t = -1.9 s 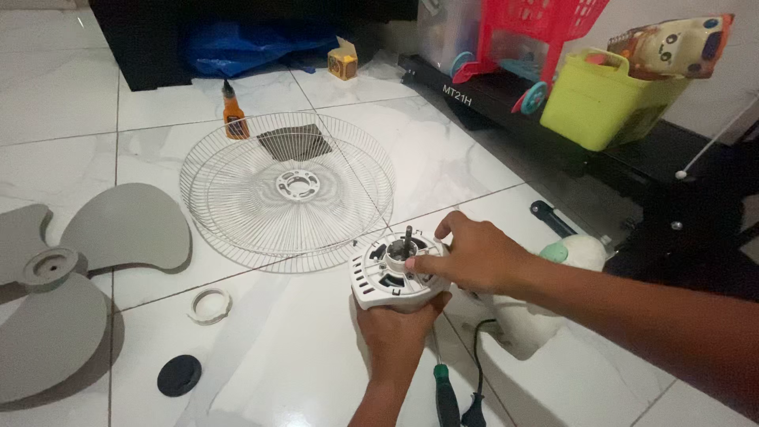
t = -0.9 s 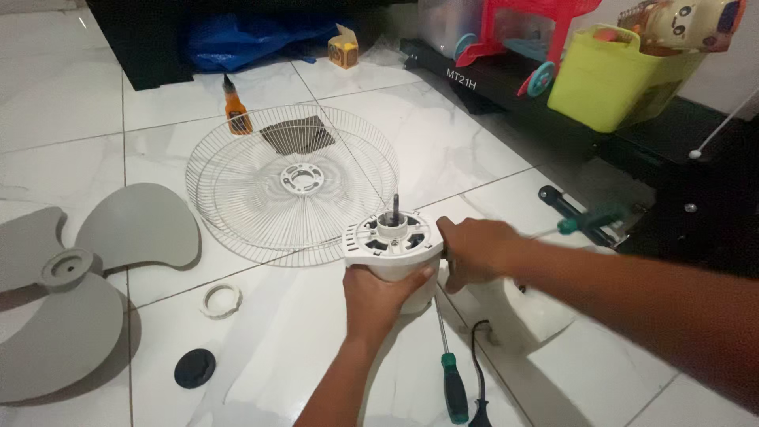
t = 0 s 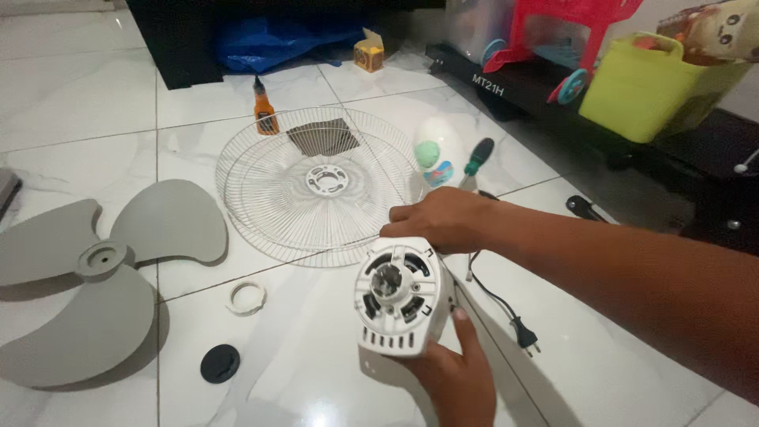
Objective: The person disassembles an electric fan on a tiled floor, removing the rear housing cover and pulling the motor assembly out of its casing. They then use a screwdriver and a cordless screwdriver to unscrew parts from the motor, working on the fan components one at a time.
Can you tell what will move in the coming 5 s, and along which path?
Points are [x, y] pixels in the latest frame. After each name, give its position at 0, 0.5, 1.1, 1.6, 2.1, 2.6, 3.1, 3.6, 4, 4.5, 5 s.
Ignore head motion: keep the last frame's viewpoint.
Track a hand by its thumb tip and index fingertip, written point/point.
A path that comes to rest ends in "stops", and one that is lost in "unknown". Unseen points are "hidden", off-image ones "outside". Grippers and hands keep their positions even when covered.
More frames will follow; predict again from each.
white fan motor body with mounting arm: [427, 237] [422, 221] [410, 252] [436, 226] [468, 229] [499, 230] [509, 232] [510, 221] stops
white vented motor cover plate: [397, 293] [401, 283] [356, 254] [383, 247] [452, 249] [521, 276] [542, 278] [543, 282] [555, 287] stops
green and black handled screwdriver: [470, 171] [471, 161] [492, 217] [482, 292] [472, 375] [561, 420] outside [566, 421] [604, 425] [649, 423] [704, 421]
left hand: [461, 316]/[393, 310] [464, 340]/[394, 315] [338, 266]/[339, 270] [361, 232]/[377, 268] [439, 244]/[426, 259] [557, 302]/[552, 299] [556, 319]/[507, 284] [549, 319]/[561, 255] [540, 336]/[555, 259] [539, 341]/[560, 264] [550, 347]/[560, 260]
right hand: [421, 252]/[394, 239] [419, 244]/[382, 222] [393, 243]/[376, 217] [389, 280]/[410, 219] [451, 250]/[470, 260] [538, 281]/[548, 269] [562, 286]/[572, 273] [562, 289]/[596, 285] [580, 316]/[602, 291] [589, 325]/[591, 297] [564, 341]/[556, 333]

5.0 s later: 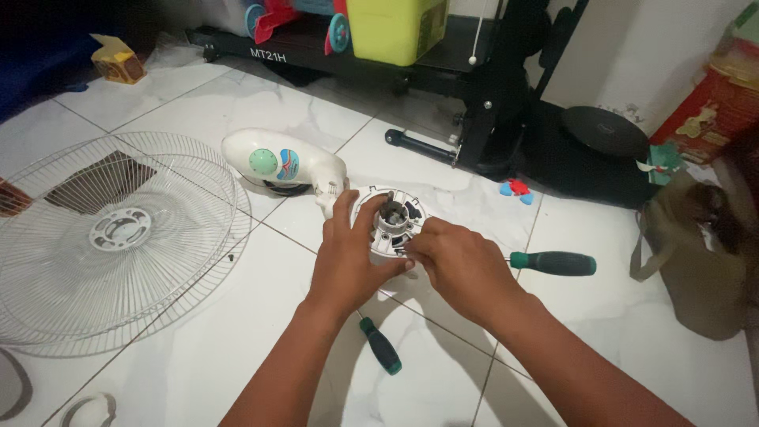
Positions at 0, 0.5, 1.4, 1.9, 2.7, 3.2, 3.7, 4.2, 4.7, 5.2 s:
white vented motor cover plate: [393, 221] [394, 223] [381, 220] [392, 222] [390, 219] [387, 219] [387, 220] [372, 219] [382, 216] [392, 214]
green and black handled screwdriver: [517, 260] [522, 231] [471, 181] [513, 205] [516, 227] [514, 222] [519, 211] [464, 208] [438, 190] [427, 240]
left hand: [410, 269]/[384, 195] [412, 267]/[384, 197] [407, 268]/[387, 198] [408, 275]/[384, 197] [398, 267]/[348, 197] [403, 267]/[341, 193] [397, 268]/[343, 198] [403, 265]/[350, 200] [405, 262]/[350, 192] [379, 234]/[357, 202]
right hand: [416, 258]/[410, 255] [432, 255]/[414, 254] [407, 259]/[391, 237] [425, 251]/[427, 249] [410, 273]/[412, 240] [404, 261]/[403, 238] [416, 253]/[416, 248] [380, 233]/[377, 235] [376, 236]/[364, 221] [355, 241]/[351, 234]

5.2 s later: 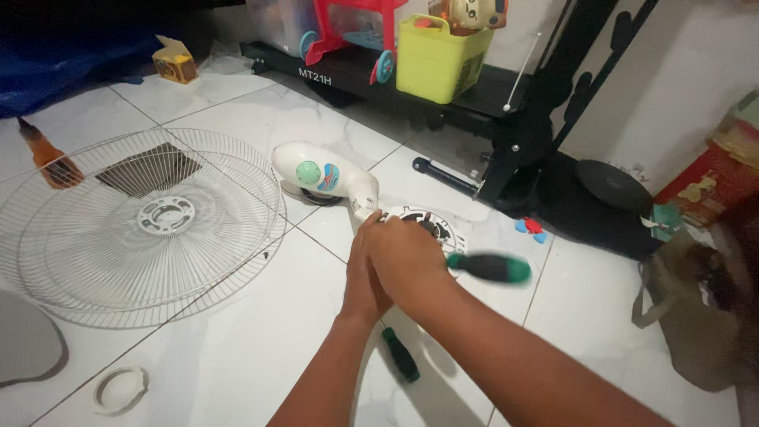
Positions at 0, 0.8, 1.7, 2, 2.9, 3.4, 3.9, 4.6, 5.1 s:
white vented motor cover plate: [423, 234] [425, 236] [425, 236] [423, 233] [415, 236] [421, 249] [417, 253] [425, 235] [423, 235]
green and black handled screwdriver: [455, 261] [487, 299] [489, 292] [496, 284] [519, 254] [496, 211] [478, 216] [490, 260] [498, 292]
left hand: [407, 251]/[389, 219] [395, 257]/[387, 214] [423, 286]/[375, 213] [422, 285]/[380, 213] [439, 283]/[390, 212] [438, 282]/[384, 213] [439, 285]/[378, 209] [419, 277]/[378, 210] [385, 234]/[373, 208]
right hand: [389, 254]/[385, 247] [402, 259]/[407, 249] [393, 263]/[408, 263] [392, 263]/[410, 268] [414, 249]/[412, 243] [416, 244]/[410, 245] [405, 247]/[405, 231] [401, 251]/[404, 243] [394, 268]/[410, 268]

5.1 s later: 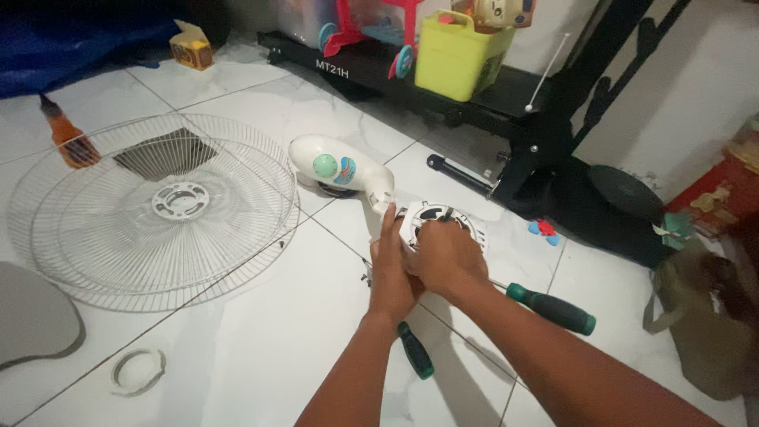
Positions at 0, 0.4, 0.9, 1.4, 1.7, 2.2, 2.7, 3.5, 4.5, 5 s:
green and black handled screwdriver: [515, 292] [519, 299] [524, 309] [529, 318] [524, 291] [533, 243] [516, 221] [509, 310] hidden hidden
left hand: [404, 229]/[391, 202] [446, 282]/[391, 205] [444, 280]/[410, 207] [460, 280]/[391, 209] [457, 280]/[405, 215] [455, 279]/[406, 216] [460, 275]/[400, 209] [432, 264]/[393, 229] [415, 254]/[408, 240] [447, 282]/[404, 229]
right hand: [410, 264]/[425, 264] [413, 258]/[426, 261] [412, 262]/[428, 259] [440, 224]/[446, 243] [445, 248]/[437, 244] [454, 257]/[436, 243] [437, 244]/[433, 242] [431, 254]/[431, 252] [410, 253]/[433, 263] [421, 262]/[429, 254]

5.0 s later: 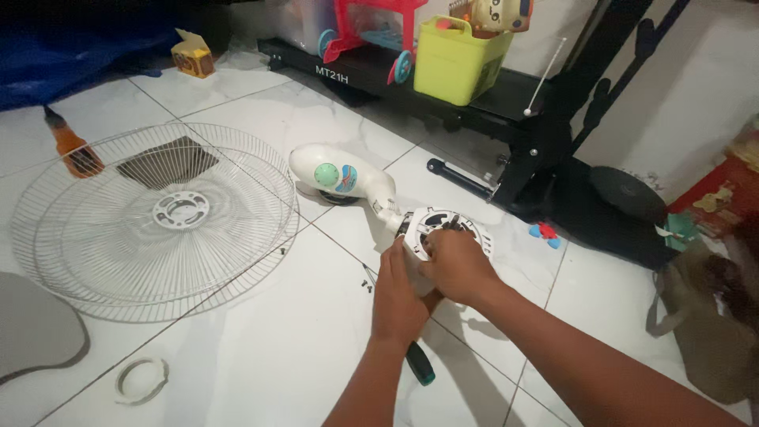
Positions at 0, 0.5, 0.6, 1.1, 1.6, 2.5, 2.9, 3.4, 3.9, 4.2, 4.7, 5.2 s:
white vented motor cover plate: [447, 235] [451, 234] [450, 234] [454, 234] [456, 238] [453, 234] [458, 232] [457, 231] [450, 231] [462, 230] stops
green and black handled screwdriver: hidden hidden hidden [529, 279] [553, 239] [559, 251] [571, 263] [570, 250] [541, 223] [543, 246] [547, 283] [550, 319]
left hand: [447, 287]/[404, 234] [416, 274]/[401, 216] [416, 270]/[410, 199] [430, 275]/[433, 226] [432, 276]/[430, 228] [433, 277]/[435, 230] [435, 276]/[435, 231] [436, 277]/[432, 233] [444, 277]/[429, 225] [441, 278]/[433, 228] stops
right hand: [421, 267]/[430, 259] [430, 271]/[445, 262] [430, 273]/[440, 263] [443, 291]/[439, 259] [478, 286]/[456, 255] [465, 278]/[469, 241] [476, 256]/[449, 231] [473, 247]/[464, 247] [467, 248]/[461, 243] [467, 276]/[460, 276] [456, 265]/[455, 250] [448, 264]/[455, 251]

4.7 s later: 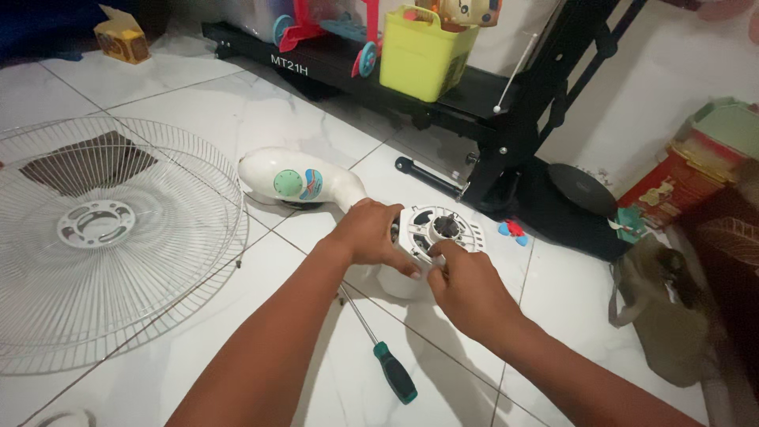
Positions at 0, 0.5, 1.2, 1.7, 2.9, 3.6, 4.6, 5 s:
white fan motor body with mounting arm: [351, 195] [350, 194] [350, 194] [352, 192] [361, 209] stops
white vented motor cover plate: [440, 234] [441, 234] [437, 230] [435, 230] [434, 204] [293, 271] [290, 264] [273, 270]
green and black handled screwdriver: [527, 286] [531, 324] hidden hidden [505, 298] [365, 372] [345, 356] [351, 349]
left hand: [420, 283]/[409, 231] [417, 285]/[411, 232] [420, 281]/[418, 212] [428, 272]/[433, 191] [421, 248]/[440, 159] [323, 293]/[274, 234] [321, 283]/[296, 229] [340, 249]/[326, 223]
right hand: [434, 271]/[432, 255] [425, 270]/[431, 256] [430, 268]/[434, 251] [441, 255]/[444, 250] [472, 212]/[483, 213] [339, 303]/[340, 291] [324, 289]/[330, 277] [332, 265]/[334, 263]

